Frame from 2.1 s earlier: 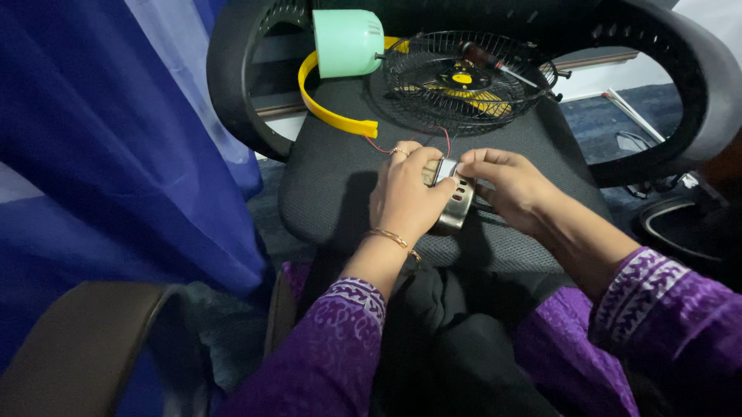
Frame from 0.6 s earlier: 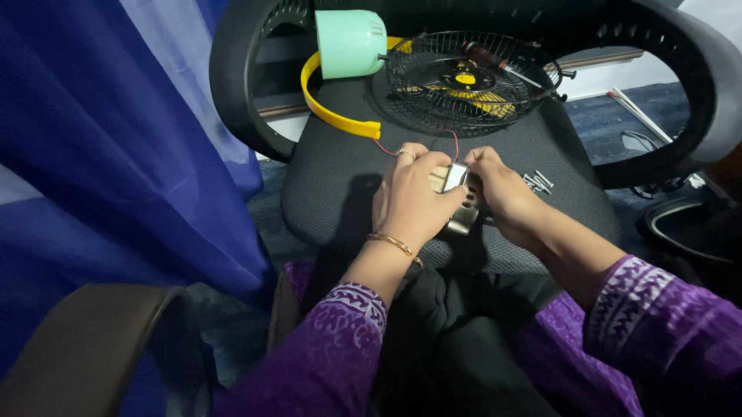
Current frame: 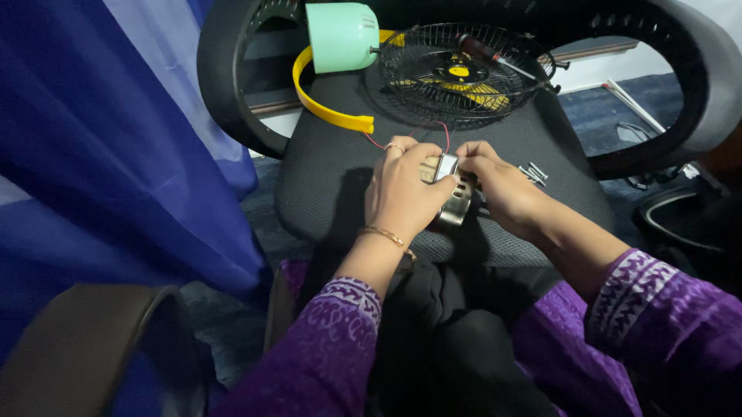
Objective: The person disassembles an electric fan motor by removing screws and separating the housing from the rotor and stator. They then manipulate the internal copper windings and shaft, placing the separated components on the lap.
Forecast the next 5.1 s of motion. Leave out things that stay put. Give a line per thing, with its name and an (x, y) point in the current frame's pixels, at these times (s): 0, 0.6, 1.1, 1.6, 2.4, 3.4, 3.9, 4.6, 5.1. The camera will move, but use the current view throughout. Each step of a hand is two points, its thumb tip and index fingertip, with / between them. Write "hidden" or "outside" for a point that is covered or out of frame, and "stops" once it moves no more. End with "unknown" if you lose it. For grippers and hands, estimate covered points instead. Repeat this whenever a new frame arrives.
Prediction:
right hand: (464, 164)/(454, 160) (468, 164)/(457, 164) (464, 166)/(458, 162) (464, 165)/(458, 161) (466, 155)/(458, 161) (469, 157)/(461, 158) (467, 165)/(458, 162) (467, 158)/(466, 155) (471, 161)/(470, 160)

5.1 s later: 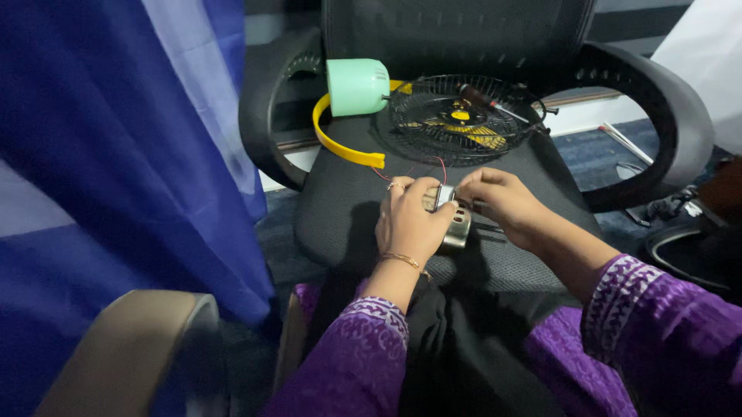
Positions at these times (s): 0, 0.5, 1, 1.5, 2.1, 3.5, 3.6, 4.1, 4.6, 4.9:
brass rear motor housing cap: (429, 200) (427, 200) (427, 202) (432, 204) (437, 218) (426, 228) (426, 230) (417, 217) stops
stator with copper windings and red wire: (444, 199) (441, 200) (443, 200) (444, 205) (452, 223) (444, 215) (444, 219) (436, 210) stops
left hand: (453, 207)/(437, 188) (451, 206)/(434, 187) (452, 206)/(430, 187) (468, 229)/(433, 176) (479, 216)/(454, 195) (437, 183)/(428, 187) (435, 194)/(431, 195) (423, 180)/(425, 182) (424, 180)/(427, 186) (435, 189)/(431, 191)
right hand: (464, 191)/(463, 190) (466, 189)/(463, 183) (466, 186)/(462, 183) (462, 186)/(469, 181) (492, 177)/(486, 176) (482, 166)/(475, 166) (466, 180)/(459, 185) (458, 186)/(449, 186) stops

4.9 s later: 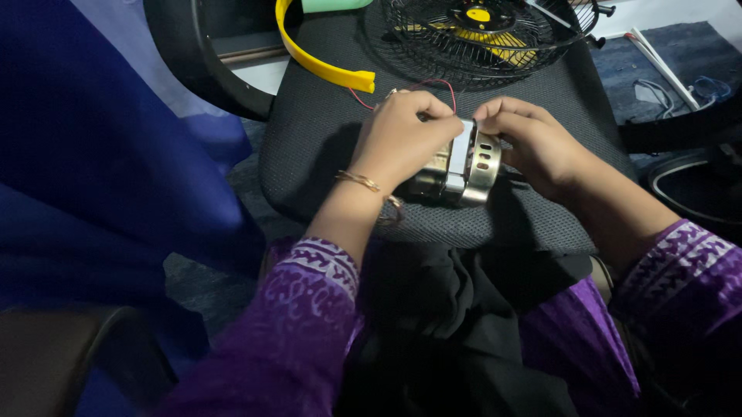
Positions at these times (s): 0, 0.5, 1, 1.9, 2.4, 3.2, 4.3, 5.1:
brass rear motor housing cap: (434, 168) (436, 164) hidden hidden hidden (418, 163) (350, 150) (341, 153)
slotted brass front motor housing cap: (482, 164) (483, 167) (478, 160) (475, 158) (470, 153) (488, 156) stops
stator with copper windings and red wire: (459, 156) (461, 158) (458, 147) (453, 125) (449, 135) (456, 154) (454, 153) (464, 136)
left hand: (455, 126)/(450, 127) (442, 117)/(443, 123) (478, 91)/(467, 96) (493, 126)/(456, 109) (487, 176)/(451, 80) (420, 207)/(430, 86) (326, 144)/(322, 92) (488, 151)/(456, 97)
right hand: (489, 123)/(478, 118) (488, 126)/(474, 124) (492, 102)/(475, 108) (592, 128)/(568, 130) (573, 102)/(566, 104) (466, 209)/(471, 120) (468, 207)/(480, 120) (468, 212)/(477, 117)

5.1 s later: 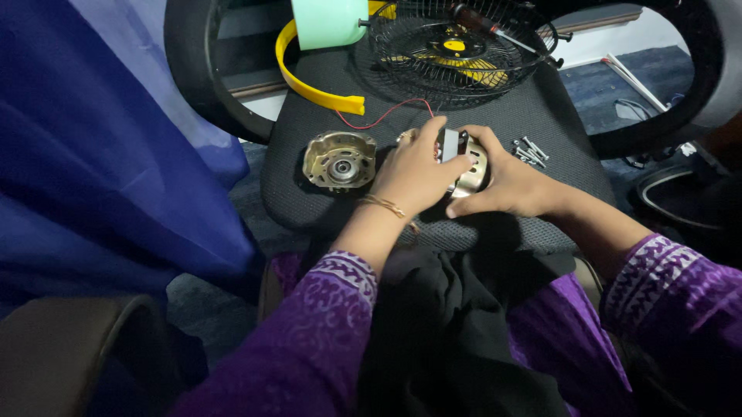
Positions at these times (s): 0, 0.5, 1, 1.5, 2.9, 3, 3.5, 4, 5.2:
brass rear motor housing cap: (341, 163) (341, 163) (341, 163) (341, 163) (341, 163) (341, 163) (341, 163) (341, 163) (327, 175)
slotted brass front motor housing cap: (471, 168) (469, 167) (490, 155) (523, 138) (548, 140) (546, 138) (557, 130) (512, 132) (331, 152)
stator with copper windings and red wire: (448, 148) (431, 160) (429, 161) (433, 162) (420, 139) (419, 136) (421, 134) hidden (422, 170)
silver rotor with steel shaft: hidden hidden (448, 163) (454, 165) (466, 167) (467, 166) (469, 166) (471, 168) (459, 179)
left hand: (468, 159)/(438, 116) (434, 161)/(425, 121) (430, 145)/(425, 128) (431, 144)/(427, 127) (462, 161)/(468, 163) (463, 159)/(469, 163) (468, 162)/(472, 163) (481, 174)/(476, 103) (369, 181)/(300, 126)
right hand: (455, 213)/(458, 132) (458, 212)/(459, 128) (484, 198)/(480, 120) (513, 171)/(534, 108) (563, 156)/(545, 101) (564, 152)/(546, 99) (563, 144)/(558, 86) (508, 176)/(519, 90) (432, 157)/(448, 61)

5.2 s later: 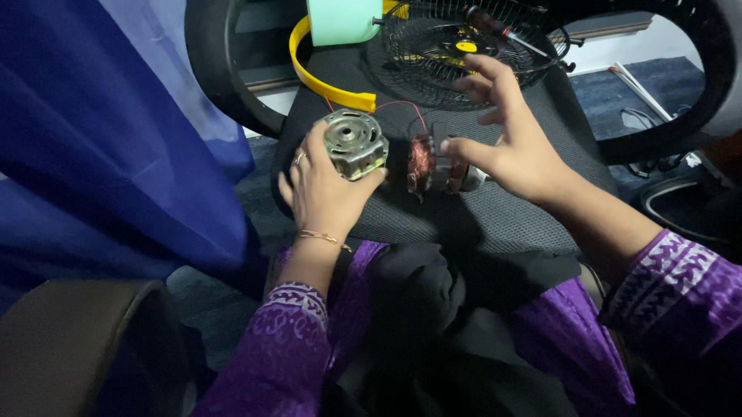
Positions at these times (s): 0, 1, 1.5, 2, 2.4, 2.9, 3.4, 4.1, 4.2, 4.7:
brass rear motor housing cap: (345, 166) (344, 146) (326, 137) stops
slotted brass front motor housing cap: (354, 141) (359, 126) (354, 118) stops
stator with copper windings and red wire: (436, 166) (436, 166) (449, 153) (447, 152) (453, 148) (449, 164) stops
silver rotor with steel shaft: (473, 177) (473, 177) (480, 167) (508, 158) (509, 130) (397, 120) (384, 145) (391, 160) (387, 160) (379, 162)
left hand: (384, 175)/(319, 117) (382, 164)/(325, 99) (472, 178)/(437, 112) (464, 187)/(439, 118) (485, 172)/(440, 105) (421, 122)/(392, 107) (375, 163)/(362, 98) (389, 177)/(385, 145) (395, 176)/(384, 146) (368, 178)/(362, 137)
right hand: (450, 152)/(470, 57) (479, 164)/(486, 114) (474, 189)/(471, 146) (496, 179)/(512, 146) (530, 128)/(506, 134) (509, 77)/(450, 74) (478, 130)/(470, 118) (460, 168)/(457, 136) (458, 174)/(456, 137) (461, 169)/(460, 139)

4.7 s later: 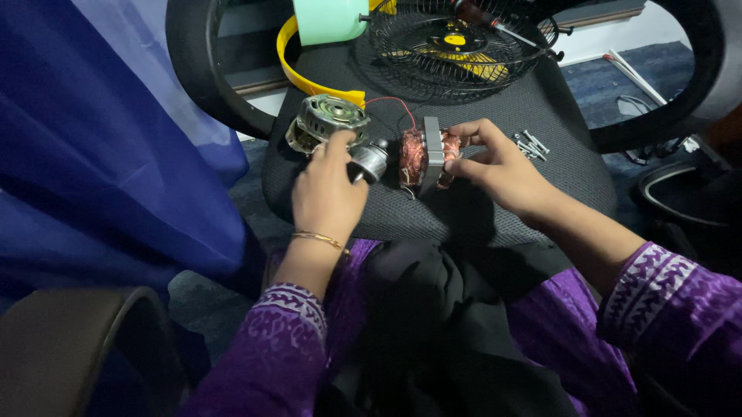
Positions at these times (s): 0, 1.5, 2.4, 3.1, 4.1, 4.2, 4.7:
stator with copper windings and red wire: (430, 156) (451, 151) (485, 160) (487, 178) (487, 171) (486, 170) (495, 166)
left hand: (359, 178)/(350, 136) (436, 148)/(413, 111) (457, 147)/(435, 108) (446, 153)/(461, 139) (468, 136)/(450, 118) (489, 153)/(462, 123) (492, 183)/(480, 139)
right hand: (452, 165)/(450, 135) (471, 167)/(477, 128) (499, 156)/(502, 134) (496, 178)/(491, 132) (497, 174)/(479, 134) (491, 171)/(478, 134) (513, 135)/(495, 130)

